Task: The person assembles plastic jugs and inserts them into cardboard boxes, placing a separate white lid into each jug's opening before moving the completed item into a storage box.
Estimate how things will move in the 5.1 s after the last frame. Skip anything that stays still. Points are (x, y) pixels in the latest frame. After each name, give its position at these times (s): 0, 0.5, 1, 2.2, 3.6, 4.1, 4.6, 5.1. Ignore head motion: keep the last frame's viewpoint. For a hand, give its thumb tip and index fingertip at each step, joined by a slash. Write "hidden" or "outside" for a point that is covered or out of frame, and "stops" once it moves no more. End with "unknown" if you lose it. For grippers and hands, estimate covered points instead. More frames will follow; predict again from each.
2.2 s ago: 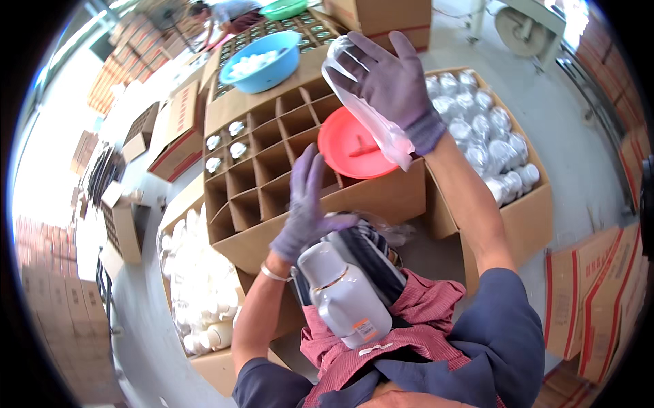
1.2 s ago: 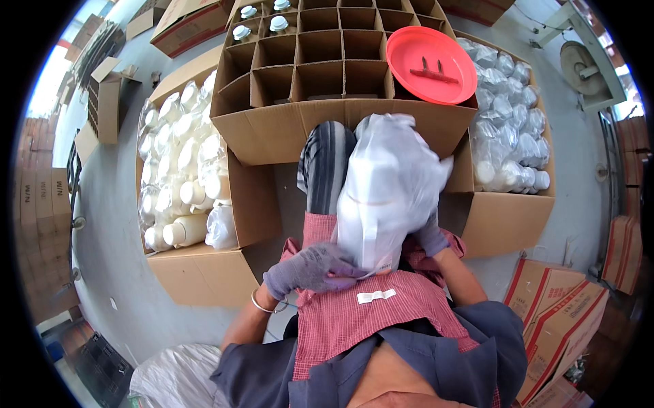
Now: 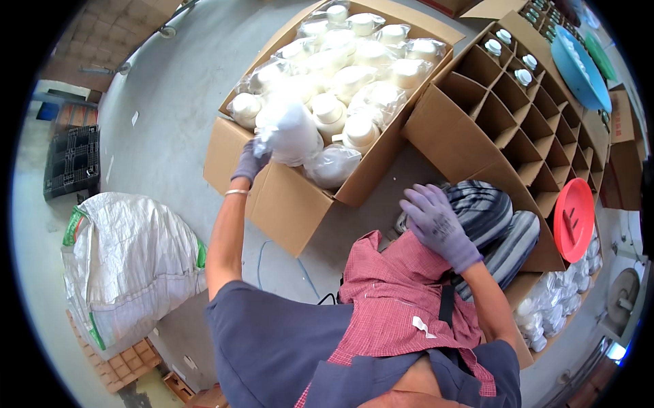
clear plastic bag: (285, 128) (293, 139) stops
cream plastic jug: (282, 130) (276, 127) (354, 133) (516, 249) (463, 267) stops
cream cup lid: (269, 122) (264, 123) (359, 127) (582, 201) stops
cream jug base with black centre: hidden hidden hidden (549, 234) (544, 215) (526, 180) (558, 150) (558, 150)
silver glass liner with white stopper: (522, 78) (522, 78) (522, 78) (522, 78) (522, 78) (522, 78) (522, 78) (539, 67)
left hand: (271, 150)/(268, 146) (264, 129)/(256, 117) (358, 145)/(330, 109) (473, 236)/(476, 225) (539, 220)/(541, 200) (529, 212)/(552, 183) (523, 212)/(534, 196) (508, 141)/(512, 128)
right hand: (412, 219)/(405, 203) (450, 214)/(448, 197) (386, 153)/(387, 136) (546, 279)/(554, 248) (542, 254)/(583, 224) (524, 187)/(539, 161) (535, 103)/(544, 102) (538, 67)/(551, 61)

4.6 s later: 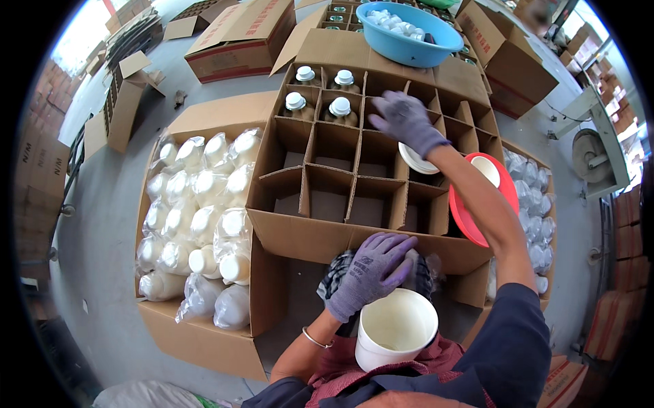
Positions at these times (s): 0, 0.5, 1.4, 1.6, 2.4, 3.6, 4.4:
cream plastic jug: (394, 330) (394, 330) (368, 342) (348, 346) (367, 334) (413, 326) (401, 337)
cream jug base with black centre: (419, 156) (419, 156) (419, 156) (419, 156) (419, 156) (434, 141) (395, 302)
silver glass liner with white stopper: (340, 109) (341, 91) (339, 328) (350, 329) (401, 328) (426, 324) hidden
left hand: (408, 264)/(413, 238) (347, 212)/(346, 190) (347, 333)/(337, 296) (326, 346)/(329, 328) (343, 332)/(345, 308) (424, 298)/(412, 284) (395, 335)/(412, 305)
right hand: (372, 120)/(382, 109) (344, 89)/(354, 66) (410, 381)/(424, 350) (397, 390)/(415, 350) (437, 403)/(452, 352) (408, 140)/(405, 130) (444, 274)/(431, 268)

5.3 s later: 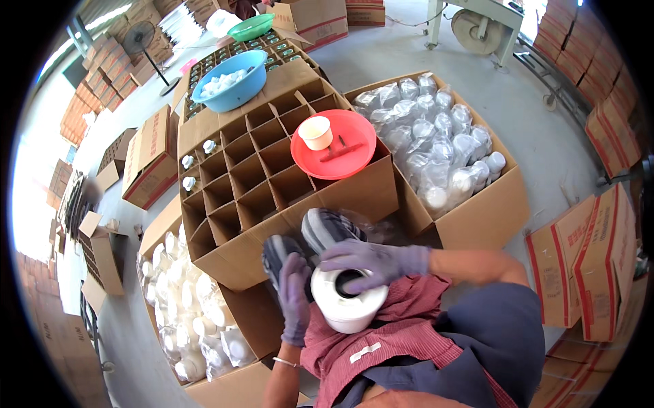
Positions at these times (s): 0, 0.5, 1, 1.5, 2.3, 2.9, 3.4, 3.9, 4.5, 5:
cream plastic jug: (348, 298) (364, 312) (377, 290) (356, 249) (298, 255) (275, 275) (280, 282) (284, 272) (261, 276) (233, 208)
cream cup lid: (316, 133) (316, 133) (316, 133) (316, 133) (316, 133) (316, 133) (316, 133) (316, 133) (316, 133) (302, 192)
cream jug base with black centre: (349, 285) (391, 290) (408, 270) (394, 229) (322, 222) (288, 247) (301, 261) (314, 247) (253, 246) (186, 217)
red two-pronged tool: (342, 152) (342, 152) (342, 152) (342, 152) (332, 164) (324, 174) (282, 251) (326, 231) (349, 165) (352, 161)
left hand: (306, 276)/(304, 260) (334, 301)/(340, 291) (350, 295)/(352, 278) (323, 254)/(327, 240) (253, 265)/(259, 254) (262, 273)/(262, 261) (275, 263)/(282, 259) (246, 264)/(252, 263) (239, 290)/(234, 276) (270, 237)/(269, 224)
right hand: (350, 290)/(327, 264) (387, 289)/(373, 265) (387, 246)/(371, 245) (387, 203)/(365, 189) (332, 178)/(326, 163) (323, 191)/(315, 187) (310, 239)/(294, 254) (314, 232)/(320, 237) (340, 161)/(345, 135) (313, 207)/(287, 164)

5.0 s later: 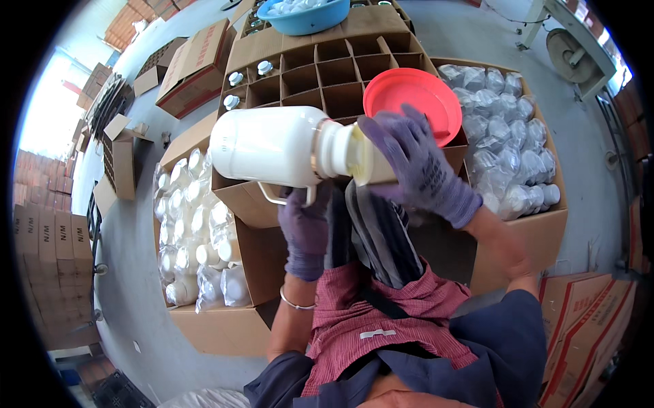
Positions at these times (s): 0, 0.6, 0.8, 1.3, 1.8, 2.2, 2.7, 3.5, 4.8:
cream plastic jug: (278, 146) (375, 283) (366, 289) (362, 287) (362, 287) (362, 287) (362, 287) (362, 277) (474, 204)
cream cup lid: (372, 154) (392, 214) (354, 236) (358, 234) (358, 234) (358, 234) (358, 234) (356, 238) (457, 157)
cream jug base with black centre: (217, 144) (336, 333) hidden hidden hidden hidden hidden hidden hidden
clear plastic bag: hidden (507, 188) (507, 188) (490, 165) (390, 51) (323, 86) (342, 180) (357, 279) (470, 200)
pale grey cup lid: (552, 194) (552, 194) (552, 194) (552, 194) (552, 194) (552, 194) (552, 194) (552, 194) (568, 193)
left hand: (311, 189)/(314, 174) (352, 240)/(358, 225) (313, 284)/(309, 265) (266, 215)/(263, 190) (419, 199)/(394, 119) (321, 101)/(335, 106) (315, 245)/(305, 246) (316, 279)/(318, 271) (423, 230)/(439, 224)
right hand: (374, 172)/(365, 115) (358, 191)/(350, 197) (425, 187)/(424, 179) (491, 147)/(492, 143) outside (331, 76)/(339, 33) (403, 198)/(409, 185) (400, 318)/(397, 312) (542, 211)/(545, 205)

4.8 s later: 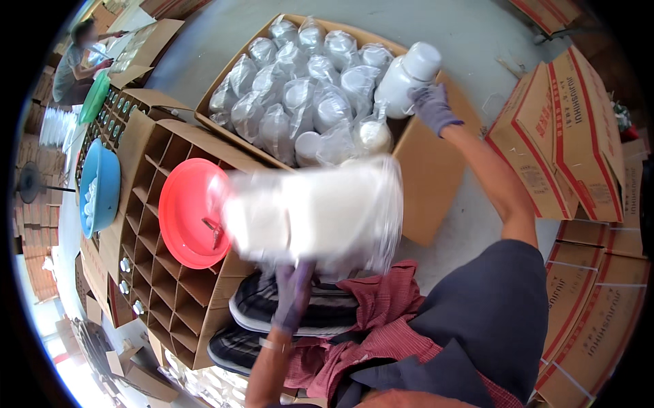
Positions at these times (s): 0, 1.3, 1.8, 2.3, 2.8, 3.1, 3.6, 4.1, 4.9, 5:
cream plastic jug: (322, 216) (392, 108) stops
cream cup lid: (253, 220) (406, 82) stops
clear plastic bag: (315, 218) (395, 102) stops
pale grey plastic jug: (402, 87) (199, 333) (283, 384) (293, 375) (300, 371) (327, 355) (315, 378) (255, 365) (273, 343) (282, 331)
pale grey cup lid: (422, 60) (247, 318) (187, 203) stops
grey jug base with black centre: hidden (172, 355) (265, 356) (269, 345) (275, 341) (330, 307) (313, 368) (243, 311) (165, 281) (175, 241)
left hand: (313, 274)/(317, 259) (191, 360)/(183, 348) (237, 349)/(250, 338) (242, 352)/(248, 331) (239, 347)/(243, 323) (317, 369)/(285, 349) (307, 373)/(338, 351) (294, 391)/(257, 380) (309, 358)/(328, 346) (309, 358)/(327, 338)
right hand: (414, 105)/(412, 95) (271, 316)/(240, 335) (266, 368)/(237, 347) (279, 351)/(286, 349) (276, 335)/(276, 327) (333, 311)/(312, 285) (358, 389)/(282, 357) (246, 328)/(237, 294) (190, 305)/(134, 269) (189, 260)/(146, 236)

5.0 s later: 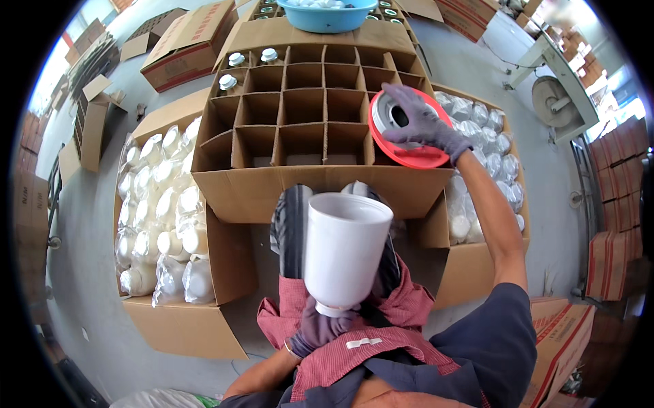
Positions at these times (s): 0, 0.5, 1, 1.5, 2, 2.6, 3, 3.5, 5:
pale grey plastic jug: (344, 250) (358, 263) (339, 259) (339, 259) (319, 300) (311, 265) (316, 252) (338, 280) (358, 299)
grey jug base with black centre: (398, 118) (389, 111) (389, 111) (389, 111) (389, 111) (389, 111) (389, 111) (389, 111) (359, 267)
silver glass liner with white stopper: (228, 84) (228, 84) (221, 87) (308, 149) (270, 269) (341, 230) (344, 231) (346, 264) hidden
left hand: (313, 292)/(351, 292) (331, 315)/(344, 303) (204, 185)/(217, 175) (255, 137)/(278, 122) (260, 279)/(268, 259) (287, 289)/(291, 265) (272, 266)/(276, 247) (351, 272)/(347, 247) (349, 297)/(369, 257)
right hand: (387, 136)/(385, 86) (233, 97)/(228, 79) (223, 88)/(211, 68) (345, 189)/(355, 144) (374, 332)/(376, 287) (343, 292)/(351, 209) (356, 285)/(378, 203) (389, 166)/(395, 148) (368, 234)/(353, 222)

